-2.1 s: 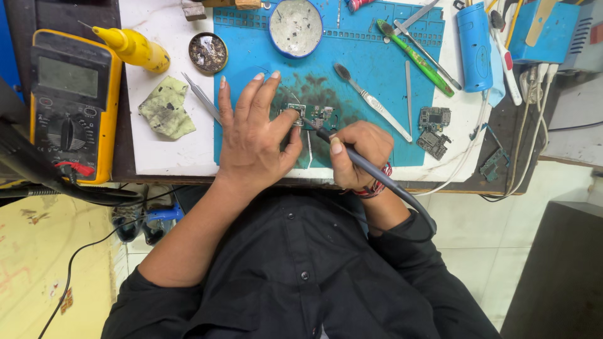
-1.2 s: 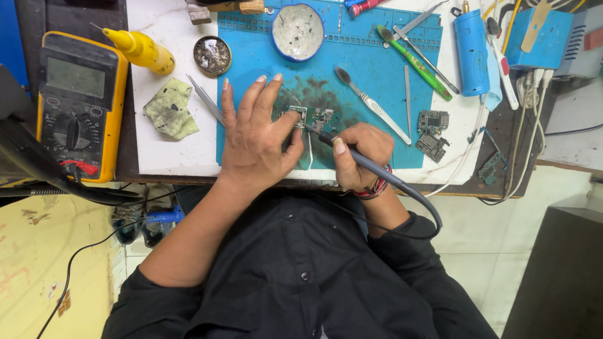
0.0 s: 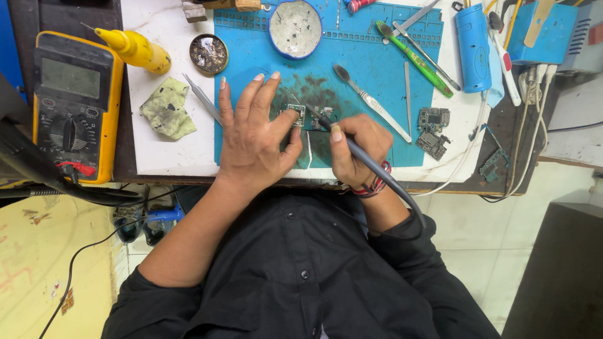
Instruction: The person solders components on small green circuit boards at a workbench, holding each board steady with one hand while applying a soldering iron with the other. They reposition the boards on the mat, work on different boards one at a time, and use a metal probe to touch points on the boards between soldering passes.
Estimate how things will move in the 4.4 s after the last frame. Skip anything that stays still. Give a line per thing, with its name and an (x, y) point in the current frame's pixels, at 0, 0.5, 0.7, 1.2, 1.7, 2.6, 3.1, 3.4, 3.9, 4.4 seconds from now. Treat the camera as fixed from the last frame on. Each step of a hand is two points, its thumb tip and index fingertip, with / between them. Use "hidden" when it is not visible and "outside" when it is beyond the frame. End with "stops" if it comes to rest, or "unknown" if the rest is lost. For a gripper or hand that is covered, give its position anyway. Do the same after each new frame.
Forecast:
grey-handled soldering iron: (354, 148) (339, 132) (342, 142) (362, 150) (357, 154) (356, 154) stops
left hand: (297, 131)/(290, 118) (296, 130)/(291, 113) (293, 126)/(293, 110) (315, 150)/(297, 108) stops
right hand: (335, 127)/(339, 131) (321, 119)/(333, 108) (321, 130)/(331, 119) (347, 131)/(349, 133) (339, 133)/(342, 136) stops

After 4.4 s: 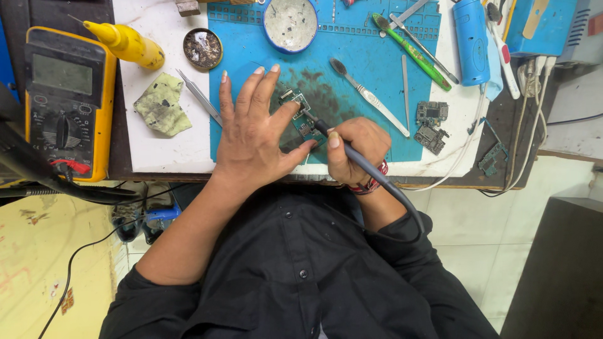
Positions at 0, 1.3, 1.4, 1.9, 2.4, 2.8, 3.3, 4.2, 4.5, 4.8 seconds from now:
grey-handled soldering iron: (350, 151) (348, 152) (348, 153) (348, 152) (344, 152) (343, 151) (372, 117) (353, 150) stops
green circuit board with silver shielding: (302, 115) (302, 114) (302, 114) (302, 114) (302, 114) (302, 115) (305, 117) (314, 112) stops
left hand: (311, 144)/(294, 106) (311, 143)/(294, 105) (311, 144)/(294, 106) (311, 143)/(293, 104) (311, 142)/(292, 101) (312, 142)/(293, 101) (292, 133)/(305, 90) (294, 126)/(290, 112) stops
right hand: (333, 131)/(336, 132) (332, 133)/(335, 132) (331, 134)/(334, 134) (330, 133)/(334, 133) (327, 133)/(332, 133) (327, 131)/(331, 133) (359, 108)/(373, 93) (335, 131)/(342, 136) stops

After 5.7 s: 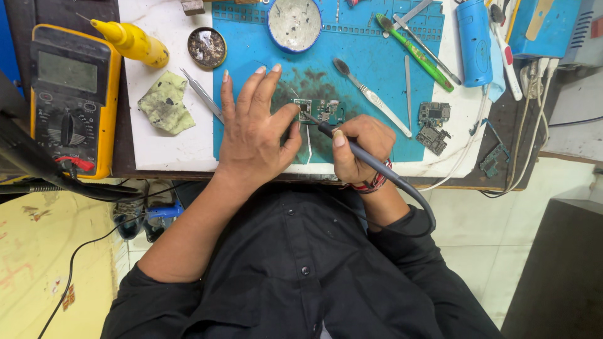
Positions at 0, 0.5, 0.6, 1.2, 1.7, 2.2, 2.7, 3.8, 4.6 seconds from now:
grey-handled soldering iron: (354, 149) (353, 148) (354, 149) (354, 149) (352, 125) (364, 144) (351, 148) (355, 143) (349, 151)
green circuit board with silver shielding: (317, 111) (317, 112) (317, 111) (316, 111) (313, 108) (308, 96) (307, 94) (307, 93) (312, 106)
left hand: (298, 127)/(293, 110) (297, 126)/(294, 111) (297, 126)/(293, 109) (297, 125)/(293, 111) (295, 127)/(285, 99) (299, 129)/(288, 106) (302, 130)/(290, 110) (309, 132)/(287, 101) (294, 129)/(292, 102)
right hand: (337, 130)/(342, 135) (336, 132)/(341, 134) (337, 131)/(341, 133) (337, 132)/(341, 134) (335, 115)/(352, 103) (348, 128)/(347, 127) (333, 128)/(337, 130) (343, 132)/(349, 125) (332, 136)/(339, 135)

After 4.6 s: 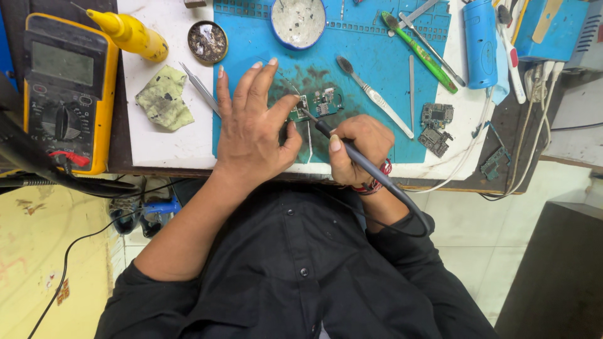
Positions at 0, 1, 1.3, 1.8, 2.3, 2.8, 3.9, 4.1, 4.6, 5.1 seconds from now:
grey-handled soldering iron: (350, 151) (351, 151) (349, 151) (349, 152) (350, 151) (349, 150) (353, 145) (365, 120) (355, 135) (352, 144)
left hand: (294, 127)/(293, 100) (294, 127)/(293, 100) (294, 127)/(293, 99) (293, 127)/(294, 100) (293, 127)/(292, 100) (294, 126)/(293, 99) (291, 122)/(291, 92) (290, 119)/(293, 90) (283, 114)/(291, 91) (290, 121)/(291, 102)
right hand: (333, 135)/(340, 135) (335, 135)/(341, 136) (333, 137)/(341, 136) (333, 135)/(341, 135) (333, 135)/(341, 135) (332, 135)/(340, 135) (337, 125)/(340, 122) (350, 99)/(363, 81) (340, 114)/(341, 115) (332, 123)/(335, 129)

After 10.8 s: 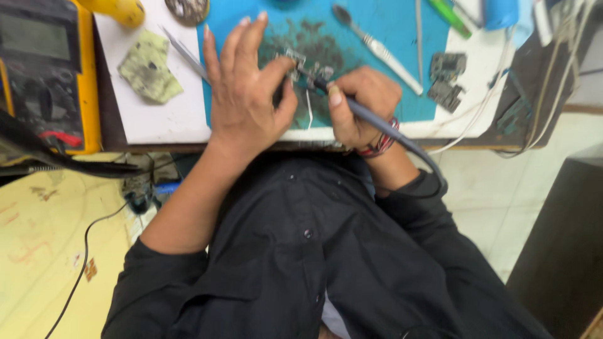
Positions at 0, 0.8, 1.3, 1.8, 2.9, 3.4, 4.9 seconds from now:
grey-handled soldering iron: (353, 106) (353, 110) (353, 111) (354, 112) (368, 89) (378, 98) (354, 104)
left hand: (287, 87)/(287, 67) (286, 87)/(284, 69) (286, 88)/(285, 71) (285, 88)/(285, 71) (313, 96)/(287, 52) (318, 102)/(287, 40) (316, 107)/(287, 36)
right hand: (332, 88)/(338, 91) (331, 89)/(335, 91) (331, 90)/(335, 92) (331, 94)/(337, 94) (352, 87)/(362, 63) (357, 80)/(363, 76) (336, 92)/(341, 87)

